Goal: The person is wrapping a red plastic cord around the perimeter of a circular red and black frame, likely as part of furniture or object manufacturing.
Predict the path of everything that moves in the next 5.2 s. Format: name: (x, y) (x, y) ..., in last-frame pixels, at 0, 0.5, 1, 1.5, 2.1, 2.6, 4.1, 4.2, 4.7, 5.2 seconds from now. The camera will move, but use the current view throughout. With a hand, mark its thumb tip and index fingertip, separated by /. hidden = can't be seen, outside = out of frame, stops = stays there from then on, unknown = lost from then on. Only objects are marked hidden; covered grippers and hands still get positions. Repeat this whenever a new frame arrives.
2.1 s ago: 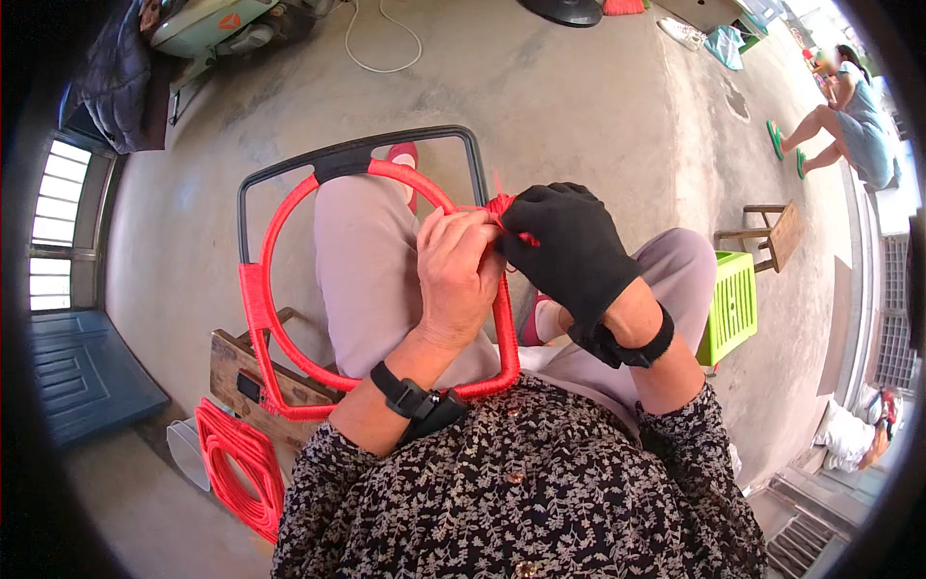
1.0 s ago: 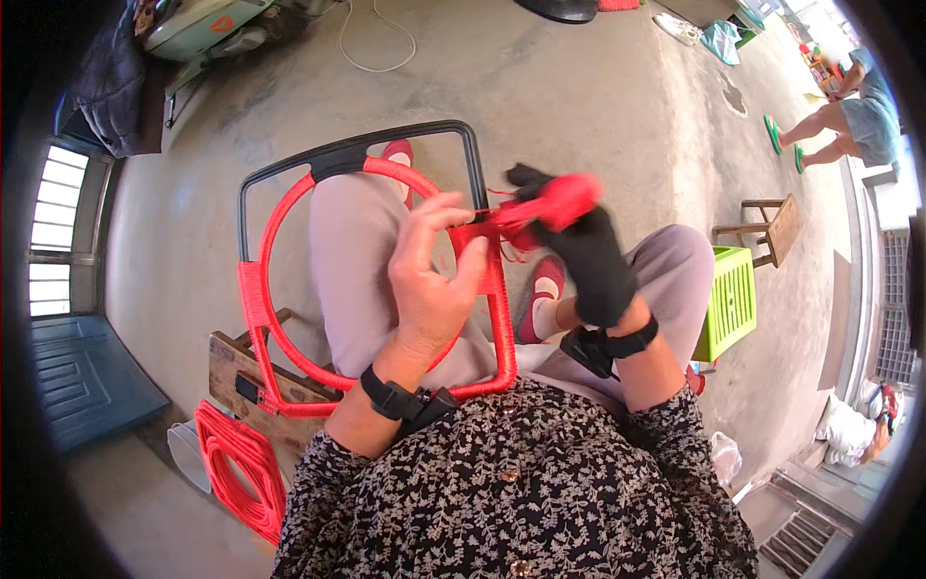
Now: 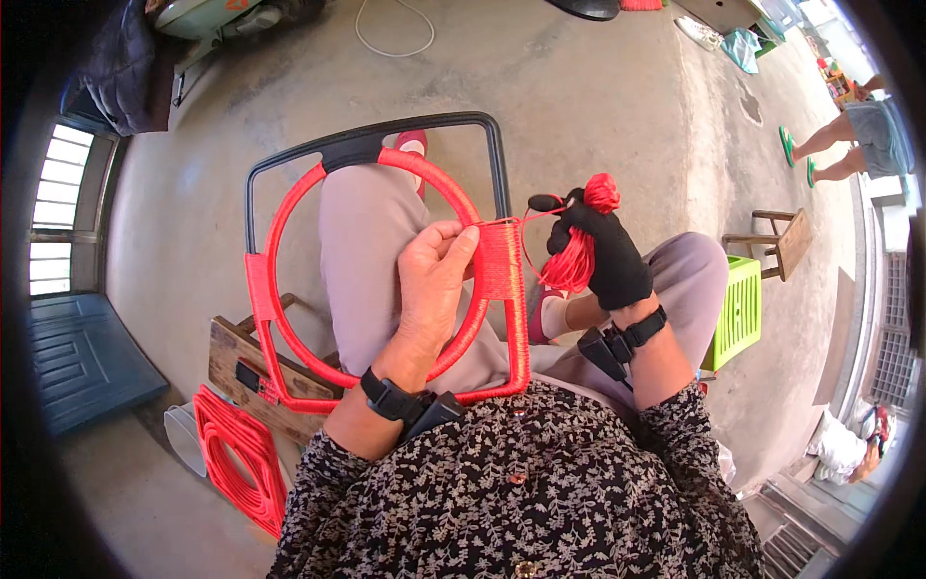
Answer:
red and black frame with inner ring: (382, 263) (382, 265) (390, 273) (406, 275) (402, 273) (400, 271) (409, 256) stops
bundle of red plastic cord: (582, 236) (560, 230) (592, 264) (570, 268) (565, 268) (561, 263) (640, 326) (580, 333) (473, 244) (629, 205)
left hand: (468, 231)/(472, 228) (511, 245)/(519, 236) (515, 259)/(520, 250) (502, 263)/(492, 248) (505, 265)/(495, 251) (484, 247)/(485, 237) (500, 237)/(527, 256) (487, 232)/(516, 246) (480, 245)/(477, 212) (480, 237)/(476, 211)
right hand: (569, 205)/(558, 213) (534, 210)/(534, 219) (589, 226)/(578, 234) (551, 245)/(544, 254) (546, 246)/(541, 255) (539, 244)/(537, 250) (637, 330)/(631, 307) (569, 336)/(568, 308) (570, 221)/(588, 182) (621, 216)/(622, 180)

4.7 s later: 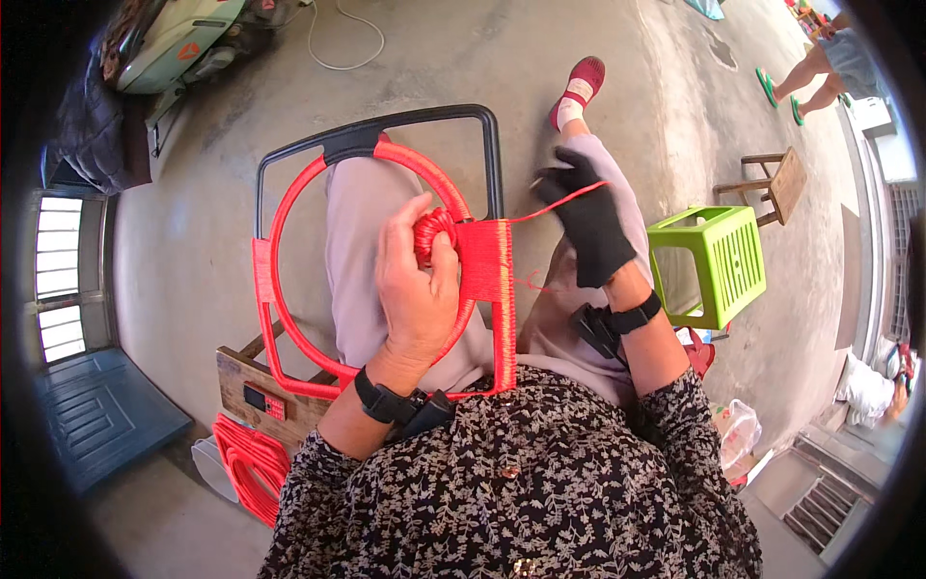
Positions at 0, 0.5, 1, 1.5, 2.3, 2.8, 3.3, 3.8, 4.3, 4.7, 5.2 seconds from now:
bundle of red plastic cord: (435, 236) (583, 167) (733, 229) (522, 243) (580, 212) (593, 202) (520, 215) (516, 211) (527, 216) stops
left hand: (443, 236)/(434, 204) (440, 228)/(434, 204) (437, 225)/(448, 220) (432, 225)/(437, 222) (474, 240)/(491, 229) (457, 241)/(448, 229) (465, 244)/(456, 230) (452, 233)/(452, 224) (456, 223)/(459, 215) (460, 229)/(463, 218) (460, 221)/(462, 215)
right hand: (537, 196)/(550, 155) (575, 180)/(572, 143) (745, 212)/(737, 197) (511, 218)/(495, 223) (587, 169)/(584, 178) (570, 179)/(569, 181) (491, 206)/(496, 214) (485, 207)/(490, 213) (497, 209)/(503, 216) stops

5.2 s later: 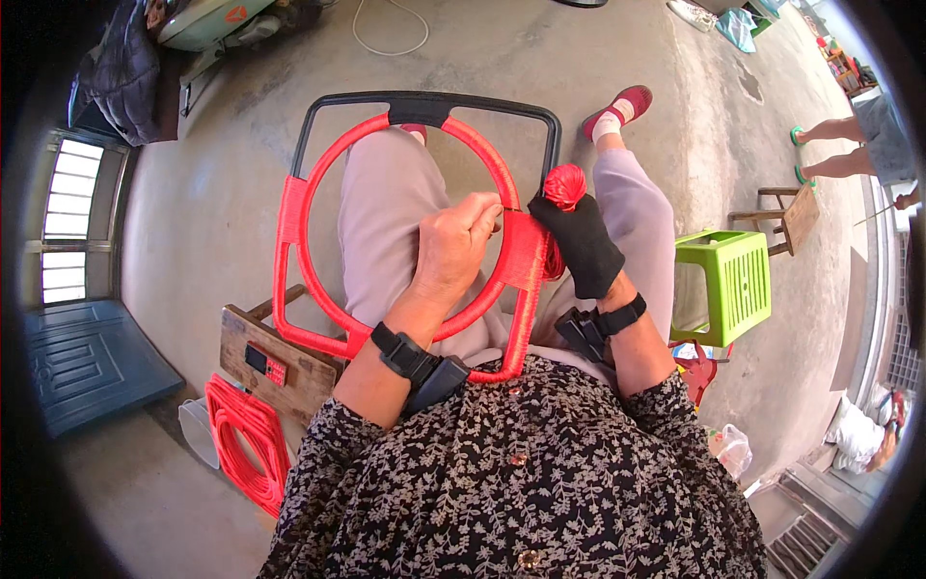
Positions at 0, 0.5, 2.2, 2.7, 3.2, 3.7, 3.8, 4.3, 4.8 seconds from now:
red and black frame with inner ring: (414, 234) (404, 237) (388, 243) (390, 241) (392, 241) (397, 241) (393, 239) (363, 237) (359, 249)
bundle of red plastic cord: (560, 214) (610, 195) (685, 229) (583, 227) (608, 225) (589, 233) (618, 238) (668, 323) (642, 291)
left hand: (492, 207)/(494, 202) (487, 207)/(497, 214) (470, 215)/(473, 203) (474, 215)/(476, 205) (476, 212)/(483, 212) (496, 212)/(499, 210) (485, 204)/(495, 208) (347, 184)/(397, 182) (333, 223)/(383, 215)
right hand: (532, 202)/(537, 210) (618, 161)/(602, 157) (685, 194)/(672, 183) (565, 204)/(561, 216) (630, 172)/(612, 172) (565, 208)/(560, 208) (619, 204)/(601, 202) (698, 288)/(661, 284) (668, 248)/(621, 243)

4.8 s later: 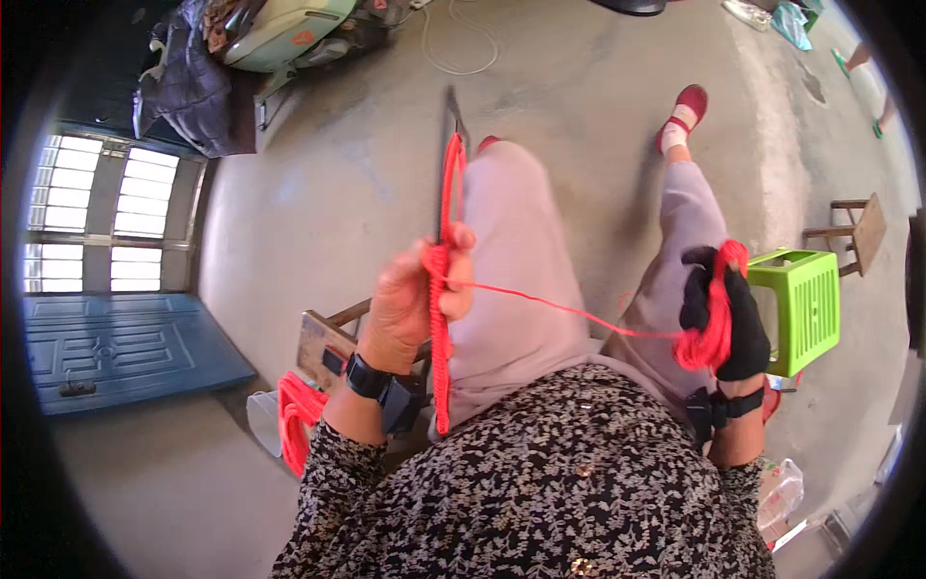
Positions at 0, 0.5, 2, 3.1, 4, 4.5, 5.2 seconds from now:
red and black frame with inner ring: (446, 263) (467, 258) (493, 261) (477, 266) stops
bundle of red plastic cord: (715, 311) (611, 342) (692, 293) (652, 247) (691, 198) (549, 154) (708, 200)
left hand: (421, 239)/(469, 232) (526, 203)/(546, 206) (596, 235)/(602, 237) (588, 242)/(591, 233) (587, 222)/(582, 224) (580, 224)/(575, 195) (581, 230)/(584, 220)
right hand: (740, 267)/(696, 262) (575, 308)/(575, 302) (677, 298)/(678, 278) (668, 204)/(654, 214) (692, 179)/(688, 161) (596, 182)/(585, 146) (766, 177)/(728, 157)

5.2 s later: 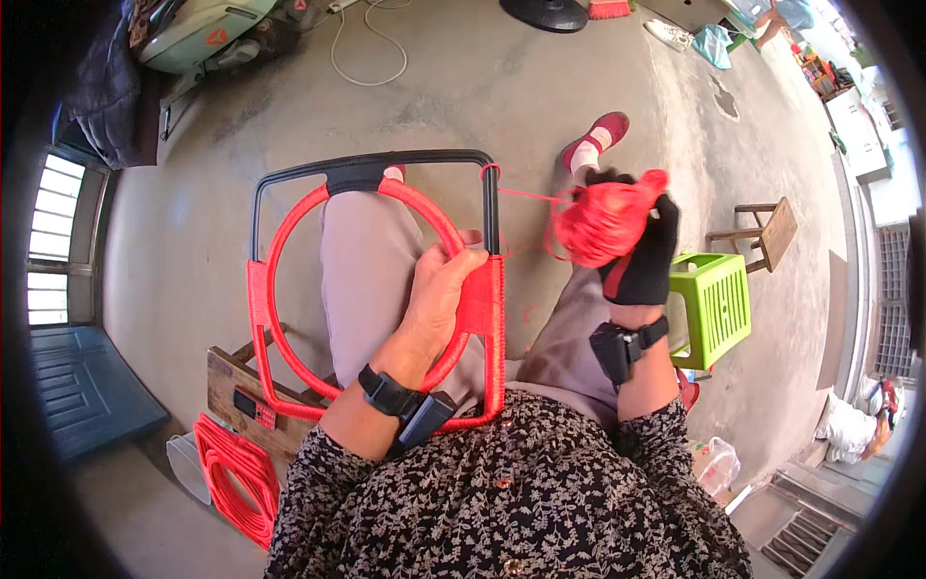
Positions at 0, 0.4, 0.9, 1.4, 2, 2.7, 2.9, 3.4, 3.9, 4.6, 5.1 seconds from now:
bundle of red plastic cord: (609, 219) (660, 272) (525, 282) (728, 284) (466, 233) (560, 234) (661, 273) (536, 287) (560, 262) (553, 185) (454, 182)
left hand: (481, 251)/(483, 239) (476, 244)/(481, 233) (479, 248)/(481, 248) (477, 249)/(476, 249) (480, 245)/(466, 230) (475, 245)/(479, 241) (475, 244)/(480, 245) (478, 245)/(478, 240) (483, 246)/(487, 246) (481, 247)/(466, 229) (486, 243)/(486, 222)
right hand: (670, 196)/(632, 178) (676, 235)/(650, 219) (494, 279)/(502, 280) (761, 259)/(741, 273) (479, 268)/(469, 254) (567, 225)/(574, 195) (667, 257)/(659, 246) (532, 256)/(525, 266) (584, 213)/(570, 220) (554, 183)/(560, 140) (502, 207)/(509, 184)

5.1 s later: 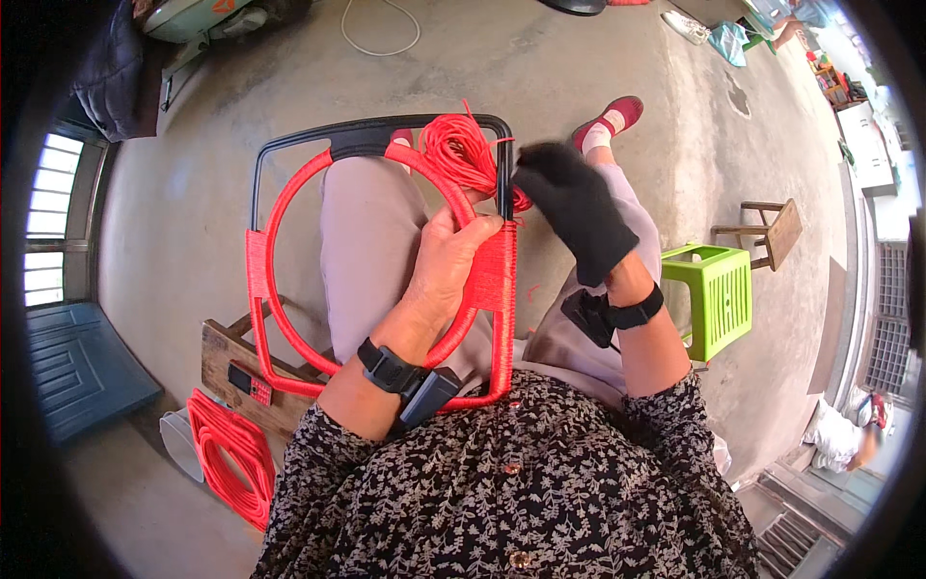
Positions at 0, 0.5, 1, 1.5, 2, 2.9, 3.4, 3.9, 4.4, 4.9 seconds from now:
bundle of red plastic cord: (466, 156) (697, 243) (538, 248) (551, 242) (557, 328) (484, 171) (668, 232) (545, 262) (570, 237) (641, 213)
left hand: (496, 220)/(497, 199) (482, 217)/(481, 219) (483, 216)/(486, 215) (490, 216)/(492, 220) (482, 213)/(484, 214) (484, 211)/(485, 192) (490, 213)/(498, 220) (483, 211)/(482, 207) (495, 213)/(497, 217) (491, 215)/(490, 215)
right hand: (515, 184)/(522, 161) (723, 217)/(698, 193) (516, 233)/(508, 231) (523, 228)/(528, 228) (540, 324)/(525, 308) (467, 186)/(492, 132) (681, 215)/(668, 211) (530, 236)/(513, 230) (591, 199)/(577, 201) (652, 182)/(629, 176)

